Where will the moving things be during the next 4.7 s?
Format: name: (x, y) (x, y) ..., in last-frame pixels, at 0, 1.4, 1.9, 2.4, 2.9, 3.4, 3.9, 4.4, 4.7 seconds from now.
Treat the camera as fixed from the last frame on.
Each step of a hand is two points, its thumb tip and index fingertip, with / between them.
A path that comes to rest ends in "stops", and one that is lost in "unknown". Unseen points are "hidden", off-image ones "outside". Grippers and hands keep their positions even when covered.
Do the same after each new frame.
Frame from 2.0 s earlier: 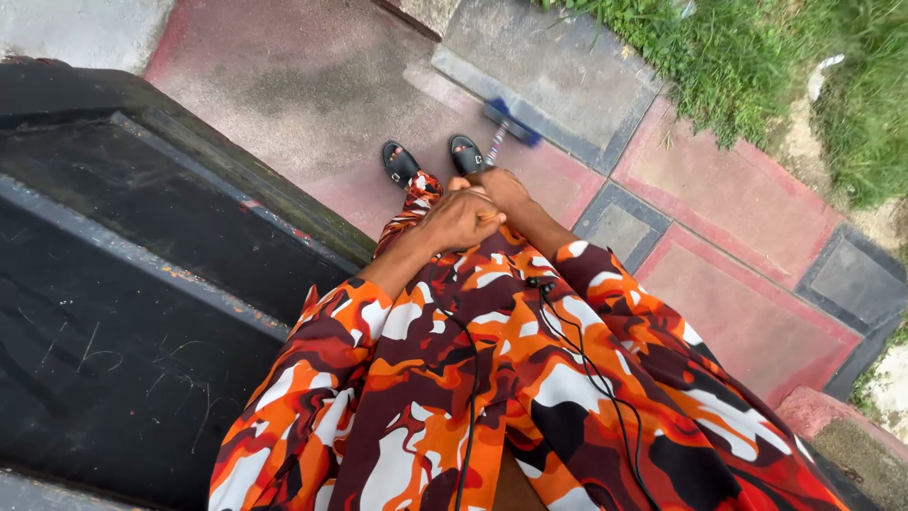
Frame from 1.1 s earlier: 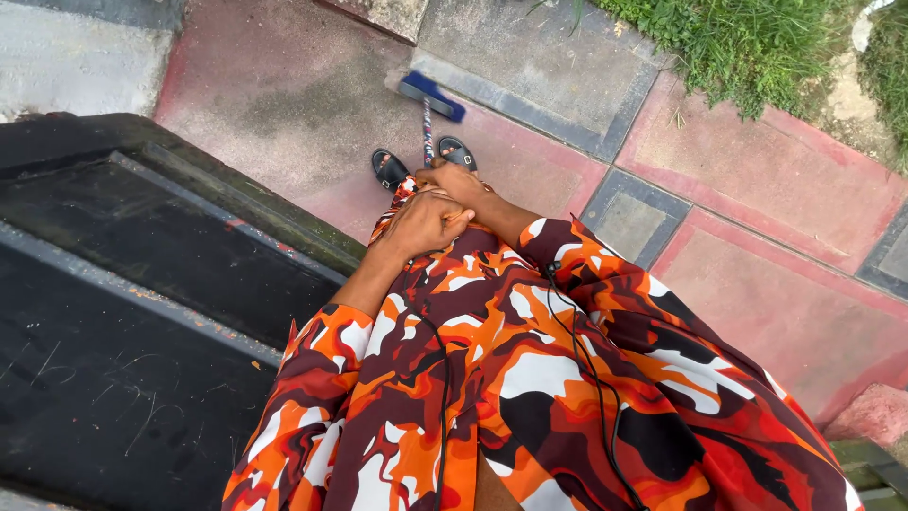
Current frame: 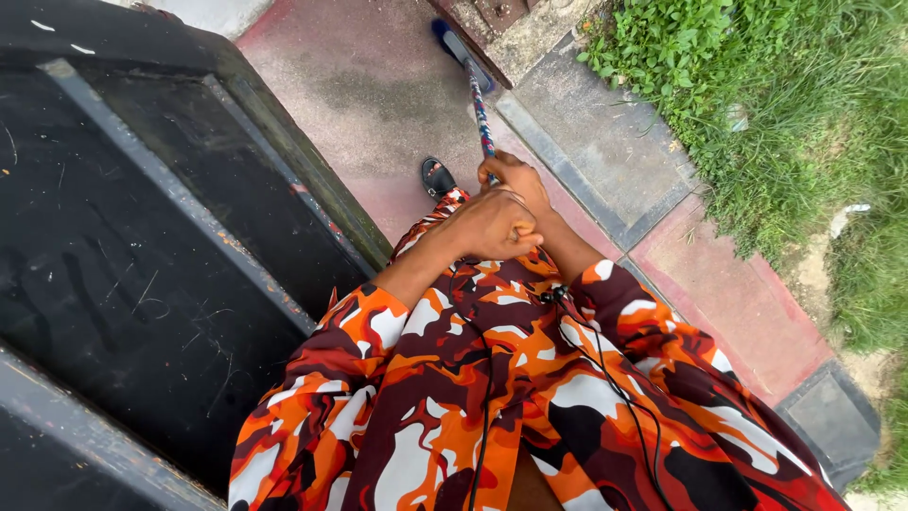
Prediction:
blue broom with patterned handle: (475, 88) (424, 99) (382, 89) (472, 124) (482, 143) (461, 198) (392, 128) (350, 109) (328, 189)
left hand: (538, 238)/(502, 232) (463, 183)/(444, 180) (464, 205)/(431, 207) (524, 243)/(491, 250) (562, 230)/(534, 236) (540, 218)/(515, 231) (504, 226)/(480, 239) (464, 181)/(446, 197) (458, 146)/(447, 169)
right hand: (488, 192)/(487, 181) (437, 156)/(438, 139) (408, 166)/(412, 151) (467, 203)/(467, 190) (495, 202)/(493, 192) (483, 216)/(479, 208) (446, 202)/(441, 190) (413, 163)/(407, 156) (395, 133)/(386, 127)

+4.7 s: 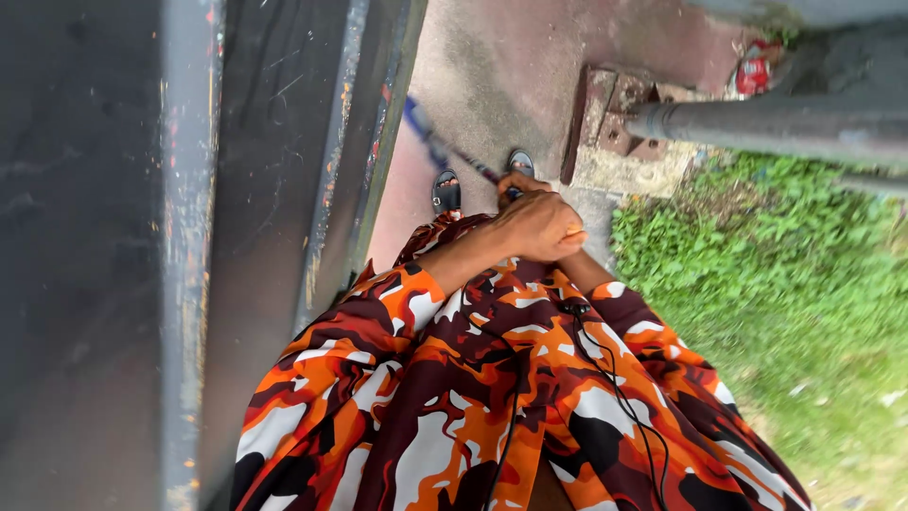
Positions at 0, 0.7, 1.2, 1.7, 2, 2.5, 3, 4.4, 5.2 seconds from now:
blue broom with patterned handle: (451, 149) (542, 89) (460, 159) (558, 61) (481, 147) (562, 41) (535, 36) (565, 51) (569, 102)
left hand: (578, 231)/(553, 235) (649, 193)/(629, 199) (564, 209)/(541, 216) (655, 189)/(635, 195) (590, 191)/(580, 196) (662, 171)/(648, 176) (614, 136)/(599, 139) (678, 134)/(650, 137) (684, 140)/(648, 152)
right hand: (538, 169)/(538, 160) (582, 147)/(580, 137) (503, 196)/(498, 195) (592, 123)/(586, 112) (550, 132)/(545, 125) (591, 119)/(592, 109) (554, 90)/(548, 81) (595, 96)/(598, 92) (586, 132)/(584, 134)

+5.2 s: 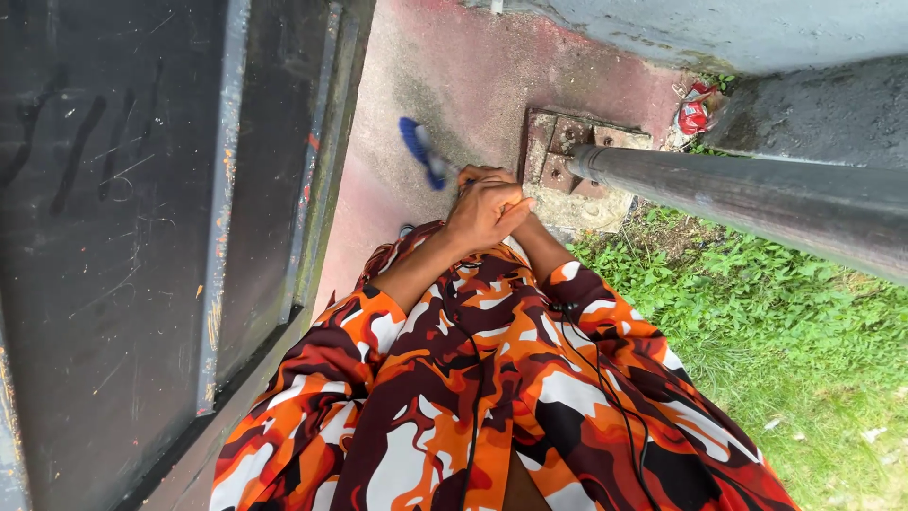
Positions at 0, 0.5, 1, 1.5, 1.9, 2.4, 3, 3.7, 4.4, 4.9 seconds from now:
blue broom with patterned handle: (437, 162) (517, 114) (497, 184) (498, 131) (495, 168) (510, 98) (510, 159) (496, 171) (438, 47) (552, 51)
left hand: (530, 201)/(501, 211) (577, 215)/(537, 212) (507, 308)/(487, 279) (471, 213)/(457, 197) (451, 275)/(438, 247) (465, 207)/(449, 188) (479, 214)/(463, 188) (468, 212)/(459, 184) (471, 217)/(446, 188) (571, 209)/(535, 197)
right hand: (467, 186)/(467, 187) (515, 171)/(521, 161) (480, 144)/(489, 137) (466, 131)/(477, 127) (455, 215)/(467, 209) (470, 141)/(479, 131) (503, 268)/(501, 252) (464, 155)/(474, 151) (435, 131)/(435, 114) (530, 146)/(528, 123)

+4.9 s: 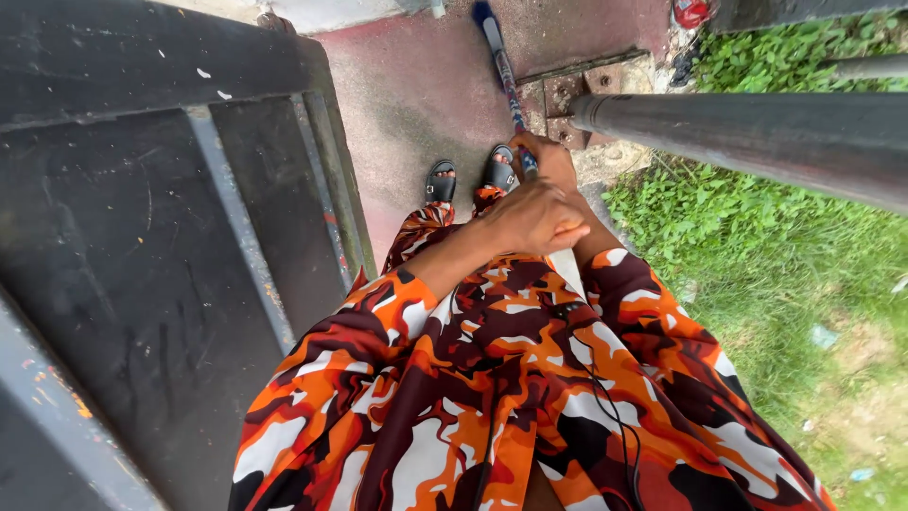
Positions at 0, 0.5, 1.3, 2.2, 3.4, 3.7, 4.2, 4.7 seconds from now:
blue broom with patterned handle: (506, 78) (428, 156) (431, 160) (514, 222) (591, 500) outside outside outside
left hand: (582, 228)/(544, 230) (545, 212)/(518, 219) (551, 207)/(519, 213) (498, 308)/(483, 292) outside outside outside outside
right hand: (523, 164)/(512, 144) (483, 181)/(472, 171) (489, 189)/(480, 170) (524, 356)/(533, 350) (553, 447)/(547, 451) (547, 470)/(542, 471) (547, 508)/(536, 507) outside

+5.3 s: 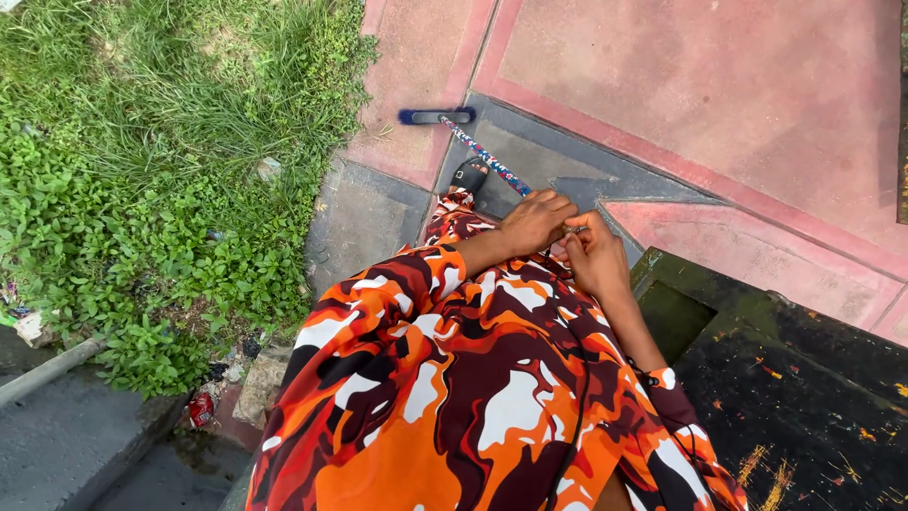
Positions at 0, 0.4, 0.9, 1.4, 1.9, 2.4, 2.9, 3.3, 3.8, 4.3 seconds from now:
blue broom with patterned handle: (475, 148) (453, 146) (407, 130) (466, 163) (396, 147) (506, 108) (369, 162) (434, 130) (478, 145) (487, 200)
left hand: (563, 232)/(570, 218) (573, 221)/(576, 207) (510, 214)/(515, 203) (558, 225)/(565, 211) (499, 211)/(505, 209) (580, 195)/(583, 185) (485, 206)/(487, 195) (532, 219)/(535, 204) (519, 234)/(529, 219) (533, 273)/(529, 262)
right hand: (565, 238)/(573, 229) (574, 208)/(595, 202) (520, 217)/(517, 190) (597, 229)/(590, 202) (521, 228)/(525, 206) (576, 205)/(585, 191) (500, 196)/(497, 187) (552, 228)/(567, 214) (530, 243)/(542, 229) (521, 307)/(535, 299)

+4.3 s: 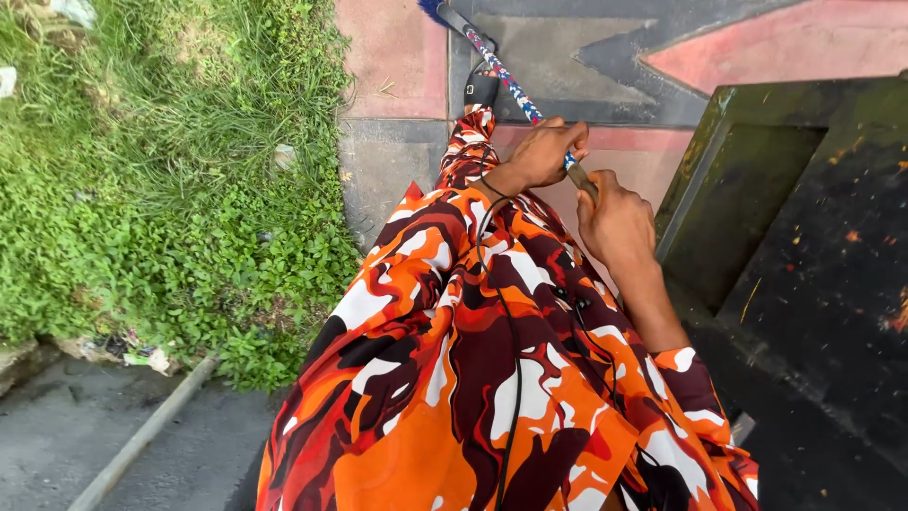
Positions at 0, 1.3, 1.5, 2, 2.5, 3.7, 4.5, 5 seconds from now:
blue broom with patterned handle: (508, 82) (404, 86) (379, 127) (358, 120) (348, 150) (380, 45) (324, 18) outside
left hand: (586, 156)/(578, 144) (477, 152)/(464, 146) (451, 185)/(438, 183) (461, 159)/(449, 158) (426, 188)/(419, 179) (479, 71)/(479, 57) (435, 50)/(431, 33) outside
right hand: (582, 194)/(597, 180) (434, 195)/(440, 179) (417, 209)/(421, 193) (438, 198)/(445, 183) (403, 202)/(407, 184) (507, 54)/(508, 41) (434, 0)/outside outside

